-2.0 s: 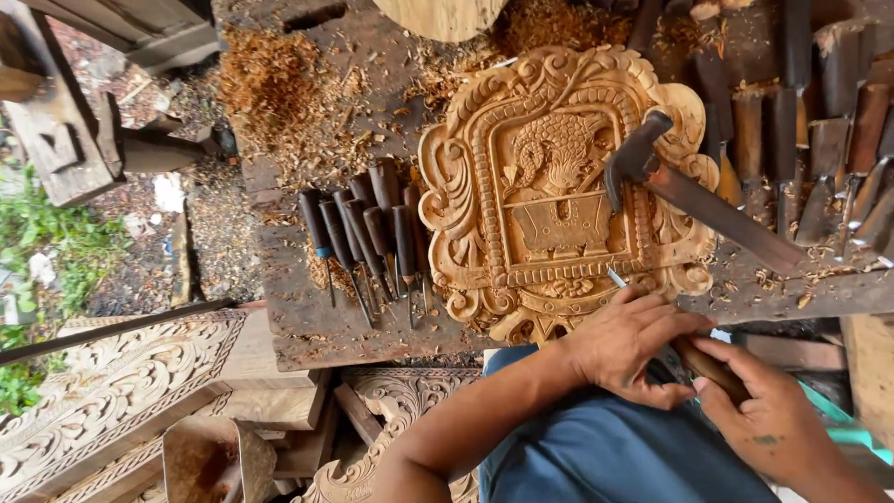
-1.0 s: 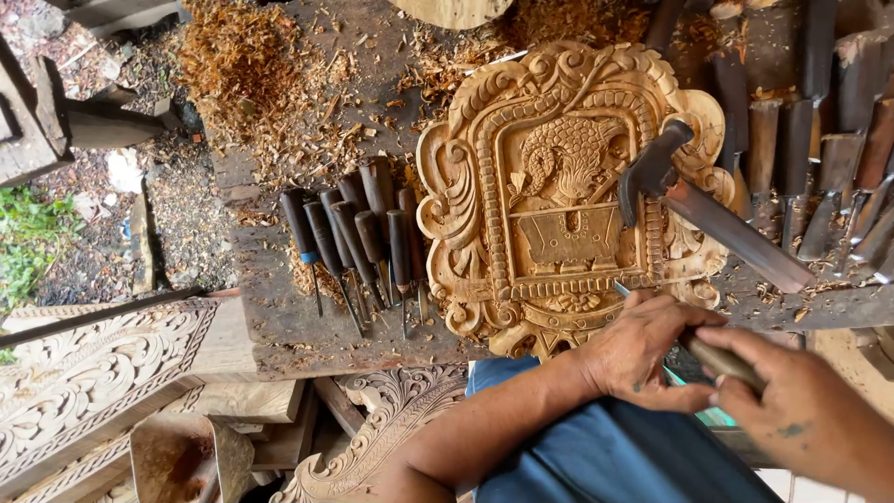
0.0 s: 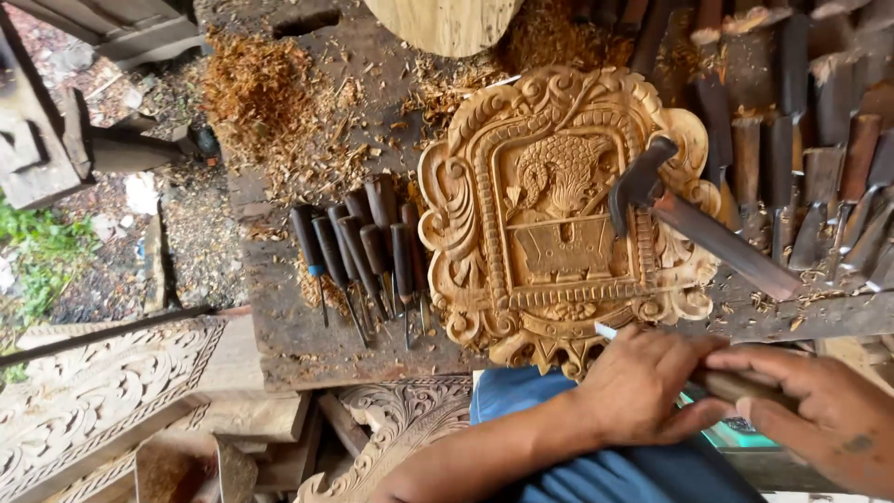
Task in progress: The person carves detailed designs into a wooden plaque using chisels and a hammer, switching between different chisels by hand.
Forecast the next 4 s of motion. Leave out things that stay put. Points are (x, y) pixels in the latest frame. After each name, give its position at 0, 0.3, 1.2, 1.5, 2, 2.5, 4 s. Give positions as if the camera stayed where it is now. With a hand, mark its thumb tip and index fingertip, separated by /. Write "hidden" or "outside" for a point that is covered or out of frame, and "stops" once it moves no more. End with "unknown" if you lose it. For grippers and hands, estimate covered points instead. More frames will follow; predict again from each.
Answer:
narrow chisel with brown wooden handle: (701, 374) (594, 294) (523, 281) (528, 265) (495, 281) (463, 297) (695, 342)
left hand: (722, 410)/(708, 335) (607, 307)/(612, 279) (569, 281)/(557, 281) (577, 272)/(564, 275) (586, 285)/(586, 275) (509, 302)/(495, 284) (712, 398)/(706, 311)
right hand: (727, 390)/(702, 348) (771, 344)/(739, 310) (687, 326)/(675, 273) (645, 319)/(618, 265) (447, 308)/(454, 288) (606, 289)/(565, 271) (724, 370)/(709, 341)

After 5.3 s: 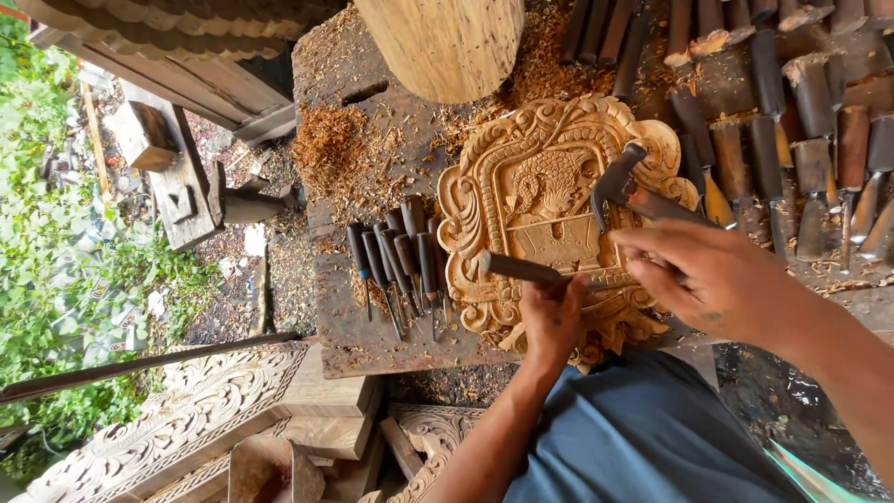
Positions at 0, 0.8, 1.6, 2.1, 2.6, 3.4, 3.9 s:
narrow chisel with brown wooden handle: (542, 274) (553, 265) (537, 258) (548, 261) (551, 266) (689, 358) (676, 348)
left hand: (580, 281)/(565, 273) (565, 261)/(561, 251) (568, 262)/(561, 258) (579, 264)/(570, 261) (583, 271)/(578, 259) (670, 375)/(703, 329) (675, 372)/(696, 323)
right hand: (638, 271)/(619, 238) (382, 240)/(388, 236) (392, 232)/(415, 234) (435, 240)/(449, 244) (457, 260)/(445, 255) (704, 392)/(713, 357) (689, 377)/(691, 345)

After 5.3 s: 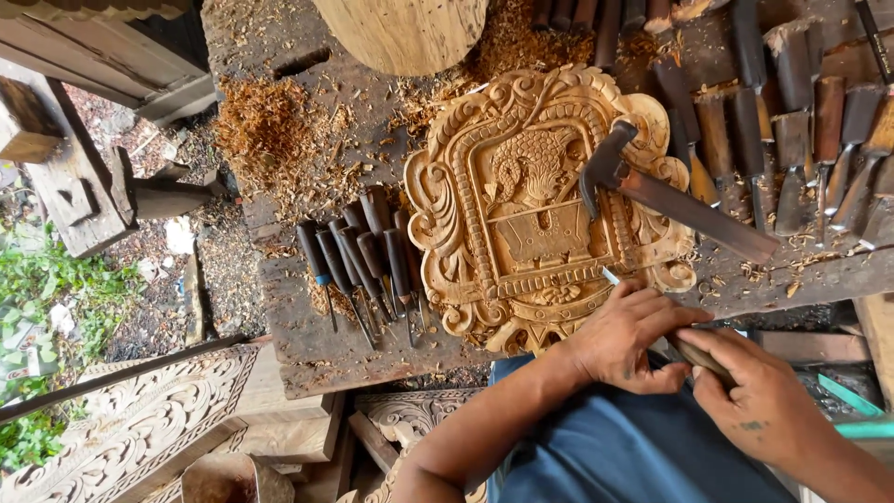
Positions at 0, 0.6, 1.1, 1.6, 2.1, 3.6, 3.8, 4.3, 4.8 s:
narrow chisel with brown wooden handle: (676, 340) (669, 336) (669, 320) (539, 259) (530, 258) (535, 258) (556, 271) hidden hidden
left hand: (681, 374)/(704, 315) (676, 371)/(690, 314) (693, 358)/(685, 297) (562, 274)/(561, 251) (569, 267)/(543, 240) (572, 261)/(555, 241) (579, 264)/(554, 246) (593, 297)/(588, 277) (586, 288)/(581, 262)
right hand: (691, 370)/(689, 329) (684, 368)/(679, 330) (704, 349)/(670, 315) (699, 318)/(682, 276) (641, 283)/(626, 236) (397, 241)/(348, 217) (399, 241)/(352, 219) (441, 286)/(397, 265) (456, 265)/(405, 248)

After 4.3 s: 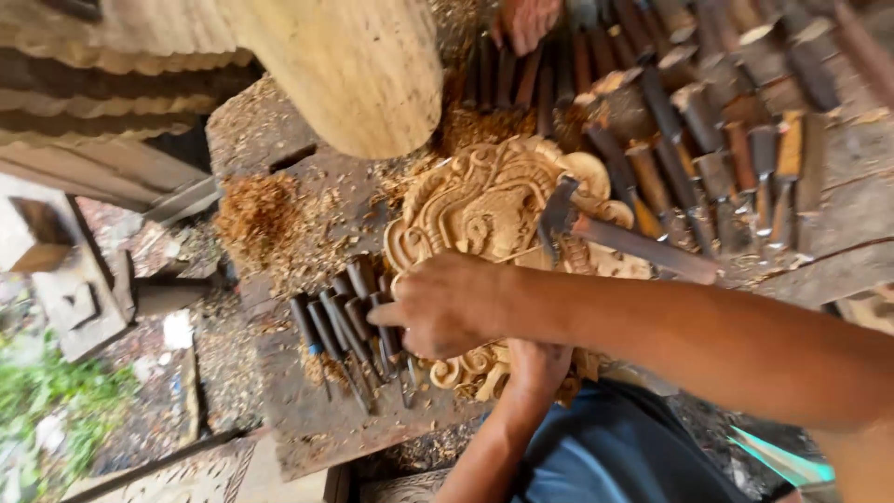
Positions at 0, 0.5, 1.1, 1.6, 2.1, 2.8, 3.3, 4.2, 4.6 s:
narrow chisel with brown wooden handle: hidden hidden hidden (652, 368) (663, 377) (655, 382) (672, 358) (652, 367) (677, 377)
left hand: (570, 326)/(562, 308) (564, 319)/(554, 295) (567, 312)/(566, 303) (613, 355)/(635, 342) (669, 431)/(680, 351) (670, 440)/(678, 358) (687, 417)/(673, 336) (671, 423)/(666, 343) (689, 406)/(671, 336)
right hand: (424, 326)/(383, 314) (435, 305)/(388, 297) (458, 292)/(387, 270) (701, 318)/(675, 323) (695, 410)/(684, 368) (689, 425)/(671, 373) (713, 389)/(693, 353) (691, 406)/(673, 361) (723, 406)/(695, 368)

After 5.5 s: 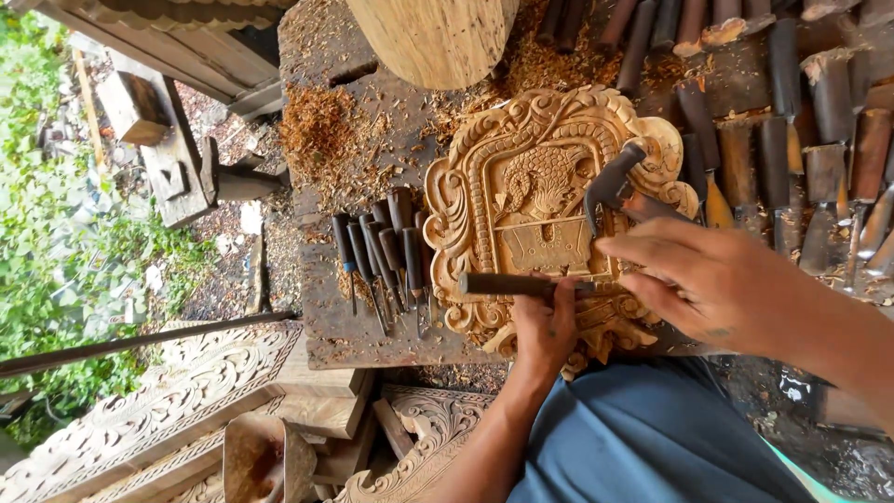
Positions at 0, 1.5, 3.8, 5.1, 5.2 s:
narrow chisel with brown wooden handle: (527, 285) (541, 270) (558, 201) stops
thin gouge with dark round handle: (415, 277) (415, 277) (420, 275) (685, 428) (692, 420)
claw hammer with wooden handle: (657, 212) (657, 212) hidden (688, 220) (688, 220)
left hand: (568, 279)/(564, 280) (566, 273)/(554, 267) (410, 290)/(404, 289) (666, 450)/(708, 397) (674, 444)/(707, 397)
right hand: (624, 288)/(603, 247) (458, 242)/(421, 225) unknown

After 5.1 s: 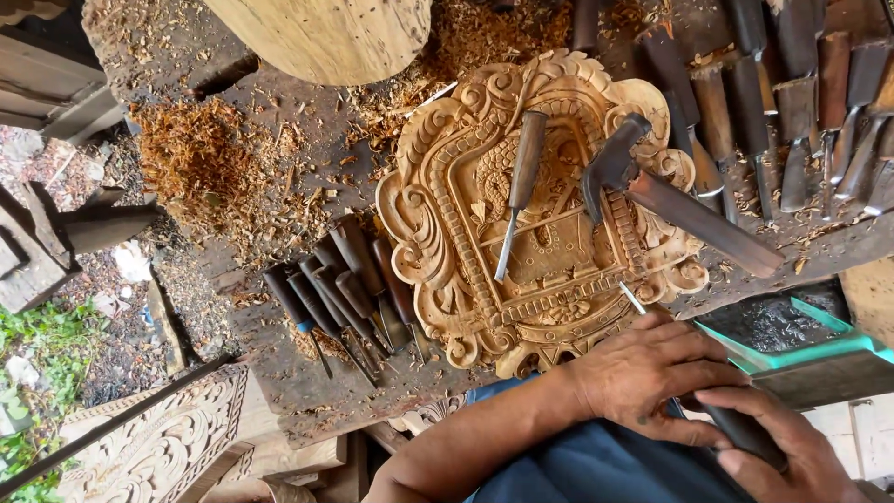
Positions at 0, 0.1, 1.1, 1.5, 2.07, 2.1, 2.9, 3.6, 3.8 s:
narrow chisel with brown wooden handle: (518, 196) (518, 196) (506, 171) (510, 186) (499, 322) (496, 319) (541, 295) hidden hidden
thin gouge with dark round handle: (710, 401) (713, 390) (801, 60) (787, 78) stops
left hand: (710, 445)/(735, 375) (716, 436)/(734, 375) (503, 237)/(489, 226) (523, 242)/(518, 237) (548, 334)/(546, 325) (547, 331)/(545, 323) (577, 287)/(570, 281) (586, 293)/(581, 281) (582, 313)/(575, 298)
right hand: (730, 451)/(711, 395) (750, 448)/(724, 394) (783, 70)/(831, 27) (700, 197)/(708, 148) (707, 230)/(720, 183) (711, 236)/(723, 192) (639, 302)/(618, 260) (485, 480)/(467, 447) outside/(473, 490)

